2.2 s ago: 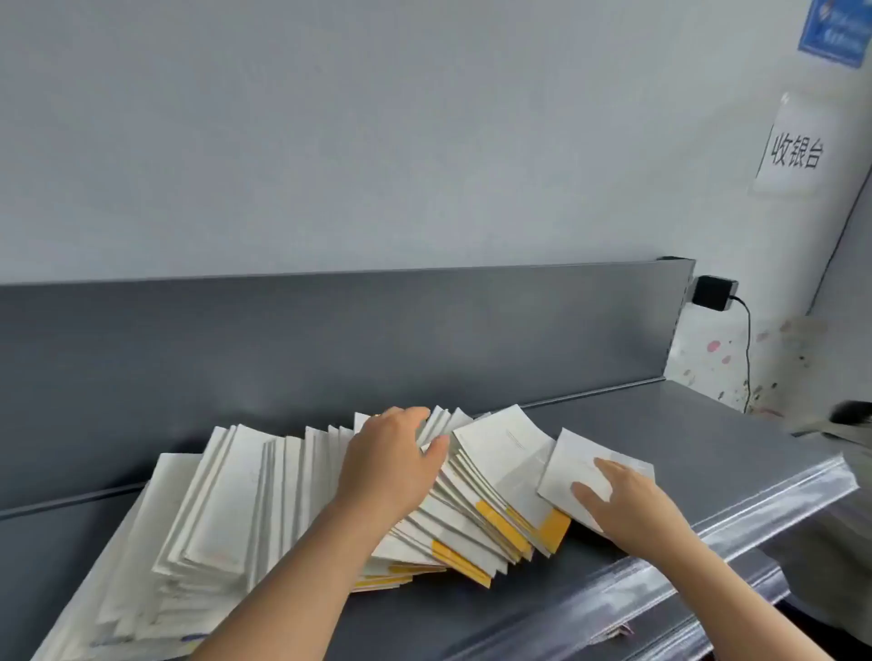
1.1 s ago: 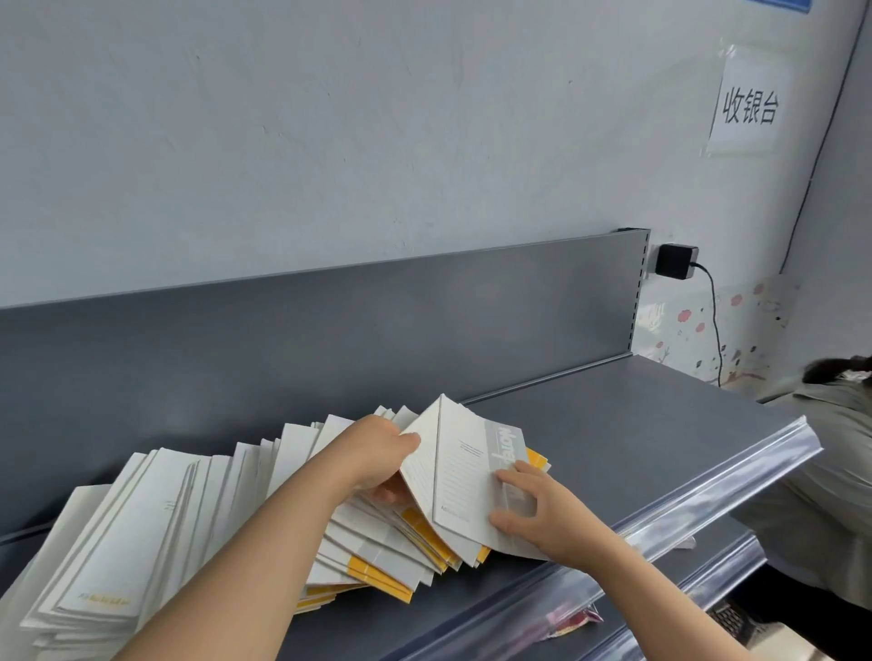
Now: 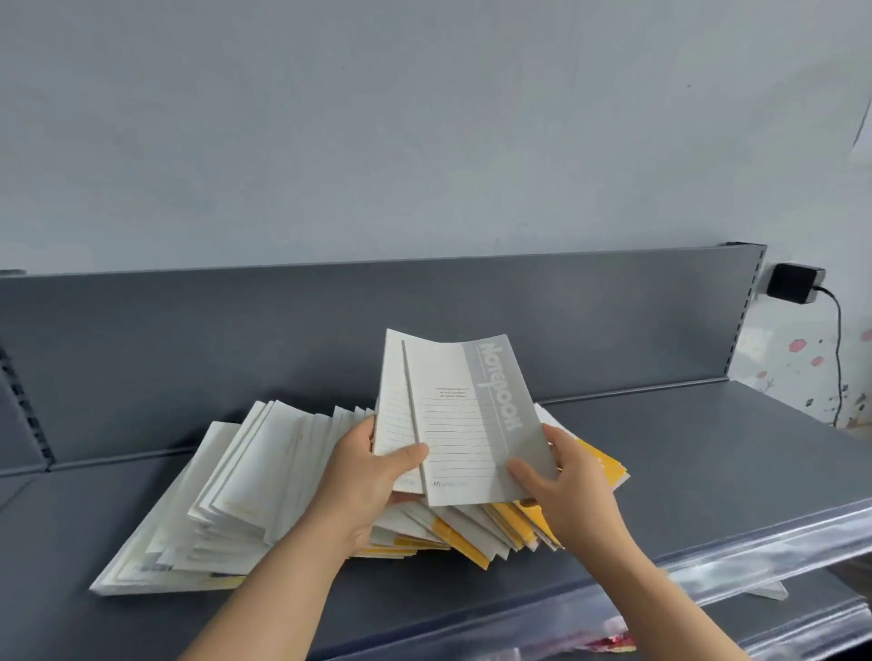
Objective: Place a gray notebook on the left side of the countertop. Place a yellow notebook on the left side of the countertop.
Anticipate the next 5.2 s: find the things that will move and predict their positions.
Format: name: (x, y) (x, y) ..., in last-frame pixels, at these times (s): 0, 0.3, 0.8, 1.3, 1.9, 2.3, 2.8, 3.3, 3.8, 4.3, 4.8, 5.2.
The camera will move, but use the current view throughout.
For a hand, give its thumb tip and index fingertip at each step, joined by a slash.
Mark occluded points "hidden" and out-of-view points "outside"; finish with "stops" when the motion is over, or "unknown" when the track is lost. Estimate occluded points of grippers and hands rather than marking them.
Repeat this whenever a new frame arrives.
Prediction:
gray and white notebooks: (461, 420) (346, 432) outside outside outside outside outside outside outside outside hidden hidden
left hand: (424, 448)/(423, 419) (295, 456)/(293, 427) outside outside outside outside outside outside outside outside outside outside
right hand: (515, 460)/(517, 433) (407, 464)/(412, 435) (52, 533)/(71, 495) outside outside outside outside outside outside outside outside (5, 595)/(76, 543)

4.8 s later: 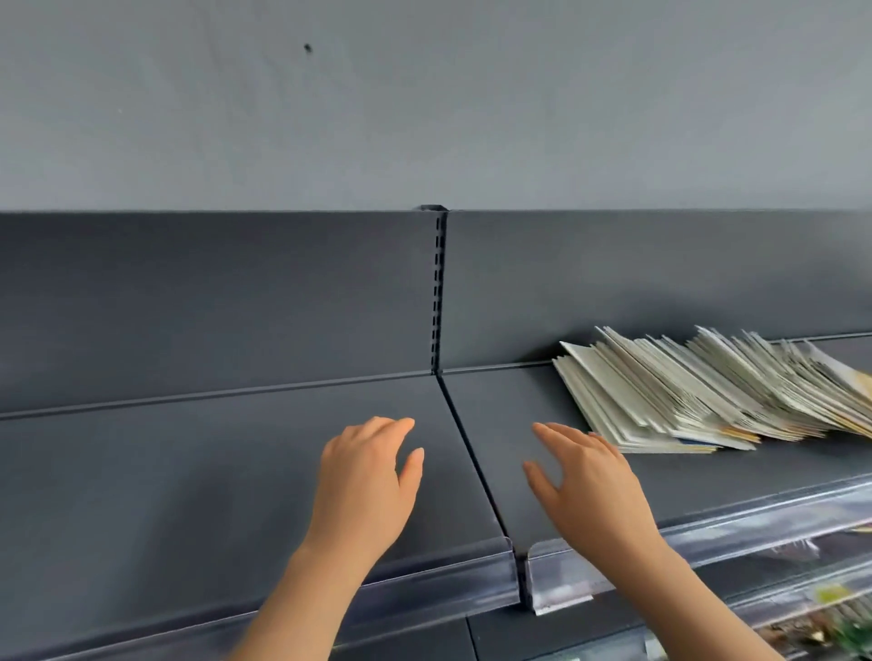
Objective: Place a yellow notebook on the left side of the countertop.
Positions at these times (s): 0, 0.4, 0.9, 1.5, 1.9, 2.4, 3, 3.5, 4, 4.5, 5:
yellow and white notebooks: (845, 373) (845, 373) (845, 373) outside (858, 386) (841, 383) (819, 350) (798, 345) (718, 339) (516, 395) (274, 475)
left hand: (418, 440)/(412, 408) (528, 406)/(519, 378) (701, 368)/(689, 344) (851, 353)/(837, 367) (822, 362)/(808, 365) (825, 367)/(810, 371) (796, 345)/(788, 343) (769, 343)/(753, 335) (690, 363)/(686, 334) (485, 424)/(482, 407) (204, 531)/(230, 487)
right hand: (528, 464)/(534, 426) (639, 436)/(642, 409) (812, 404)/(812, 385) outside outside outside outside (857, 354)/(844, 346) (759, 352)/(773, 337) (563, 401)/(559, 379) (334, 475)/(325, 453)

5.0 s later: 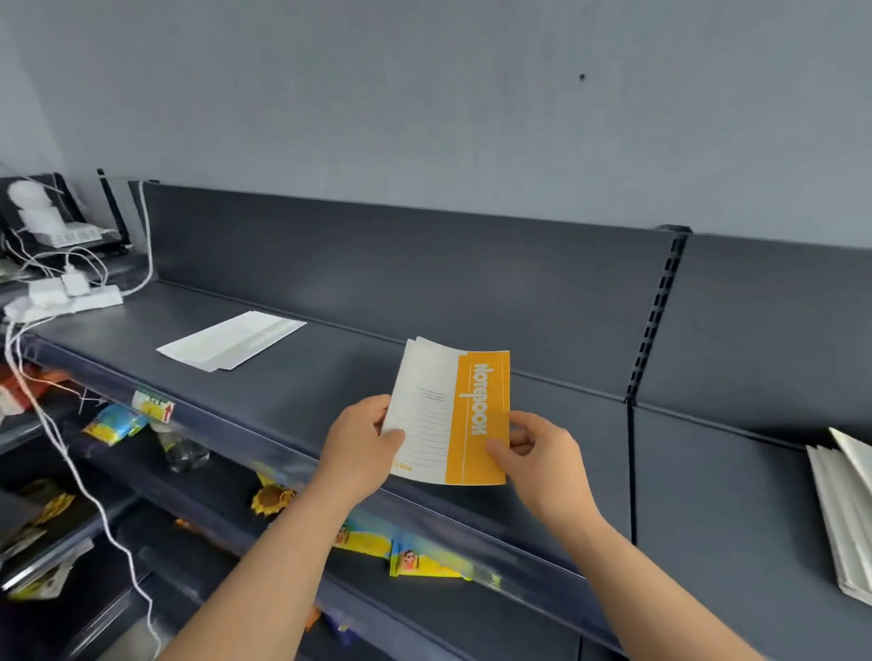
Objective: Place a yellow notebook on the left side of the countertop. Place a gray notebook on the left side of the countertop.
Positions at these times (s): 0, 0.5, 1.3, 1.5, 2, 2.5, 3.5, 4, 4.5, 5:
yellow and white notebooks: (448, 414) (365, 388) (308, 361) (304, 360) (297, 357) stops
left hand: (396, 426)/(419, 407) (308, 397)/(333, 388) (251, 349)/(262, 349) (242, 348)/(247, 355) (235, 343)/(240, 345) (256, 332)/(266, 324) (679, 493)/(683, 464) outside outside outside
right hand: (489, 436)/(489, 417) (387, 399)/(387, 400) (309, 368)/(320, 378) (304, 365)/(317, 374) (295, 362)/(310, 369) (312, 356)/(331, 356) (817, 588)/(853, 572) outside outside outside

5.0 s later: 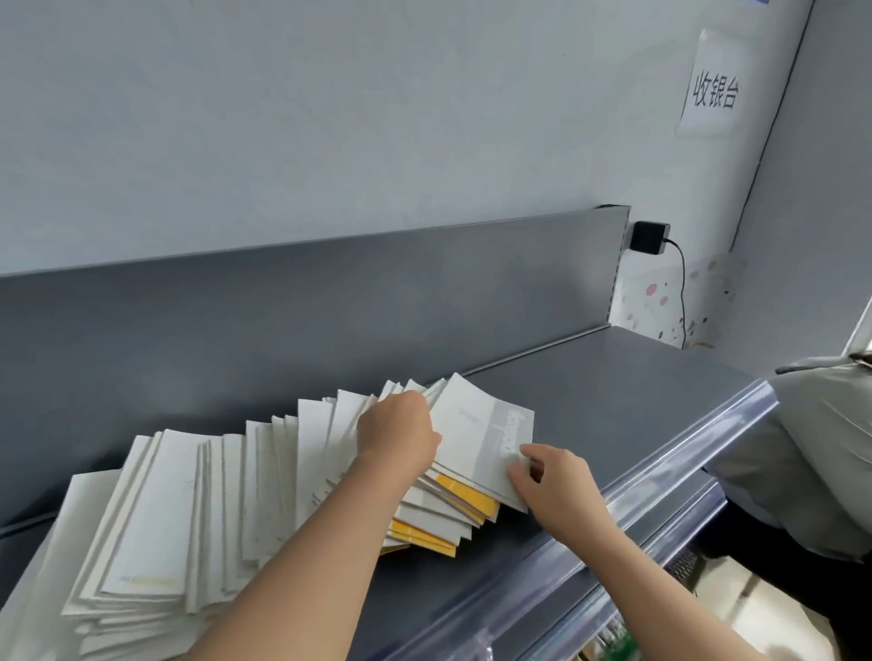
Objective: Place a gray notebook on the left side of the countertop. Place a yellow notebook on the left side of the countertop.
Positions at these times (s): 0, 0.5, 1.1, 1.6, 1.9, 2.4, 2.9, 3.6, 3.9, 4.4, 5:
gray and white notebooks: (480, 435) (471, 439) (429, 411) (229, 449) outside hidden hidden hidden hidden hidden hidden
left hand: (434, 422)/(416, 426) (411, 427)/(402, 406) (377, 428)/(377, 408) (121, 535)/(154, 450) outside unknown
right hand: (523, 467)/(545, 483) (518, 465)/(517, 450) (480, 439)/(480, 443) (292, 463)/(276, 443) outside unknown

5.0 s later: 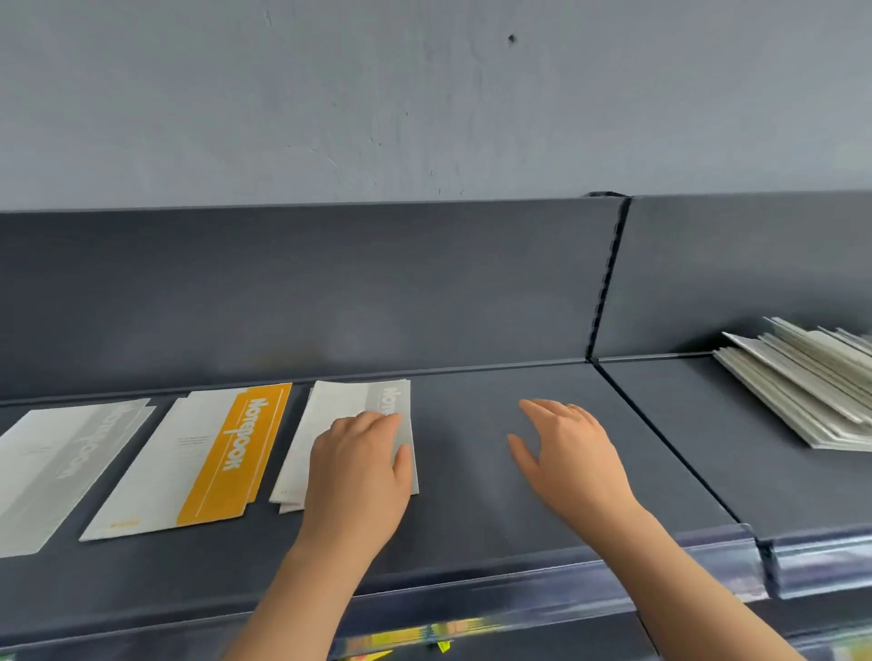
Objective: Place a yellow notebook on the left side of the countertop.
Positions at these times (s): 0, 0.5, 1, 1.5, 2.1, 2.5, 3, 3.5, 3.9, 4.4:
yellow and white notebooks: outside outside outside outside outside outside outside outside outside (827, 339)
left hand: (407, 427)/(404, 395) (656, 429)/(641, 398) outside outside outside outside outside outside outside outside/(870, 344)
right hand: (514, 424)/(524, 409) (772, 444)/(770, 429) outside outside outside outside outside outside outside outside

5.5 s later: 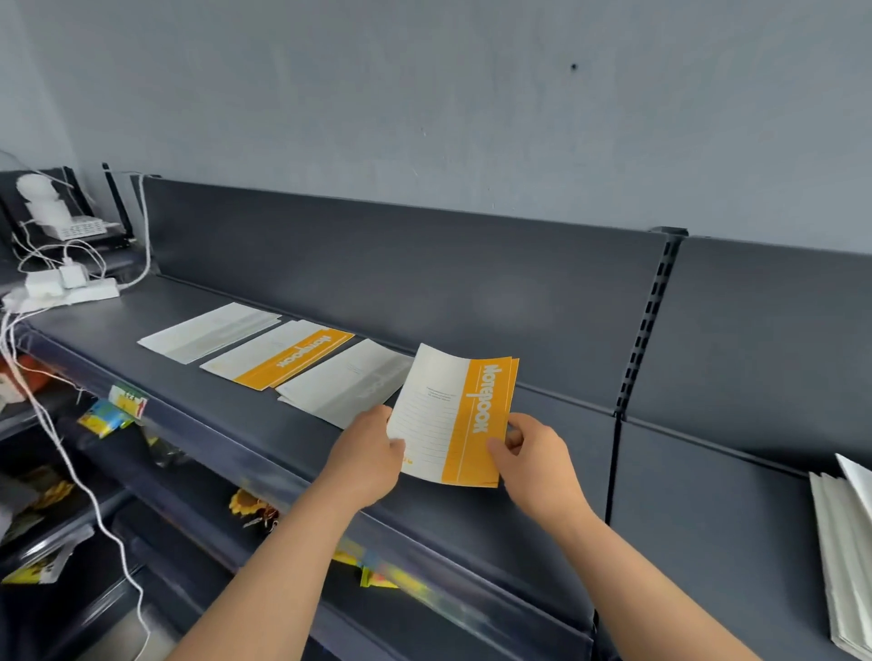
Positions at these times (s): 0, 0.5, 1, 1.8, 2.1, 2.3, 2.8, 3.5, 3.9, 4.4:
gray and white notebooks: (347, 382) (347, 382) (347, 382) (345, 376) (344, 376) (336, 373) (324, 369) (316, 364) stops
yellow and white notebooks: (454, 416) (450, 412) (441, 414) (430, 411) (425, 409) (418, 405) (401, 395) (390, 389) stops
left hand: (399, 430)/(405, 416) (402, 423)/(406, 415) (399, 417)/(400, 415) (371, 400)/(374, 387) (367, 398)/(368, 386) (360, 393)/(360, 382) (346, 386)/(345, 374) (345, 375)/(343, 365) (379, 369)/(384, 353) (529, 427)/(539, 407)
right hand: (494, 437)/(489, 442) (483, 426)/(484, 436) (474, 435)/(474, 443) (414, 449)/(472, 429) (410, 452)/(466, 428) (404, 445)/(460, 419) (387, 433)/(438, 414) (379, 419)/(427, 407) (444, 406)/(475, 405) (619, 501)/(654, 503)

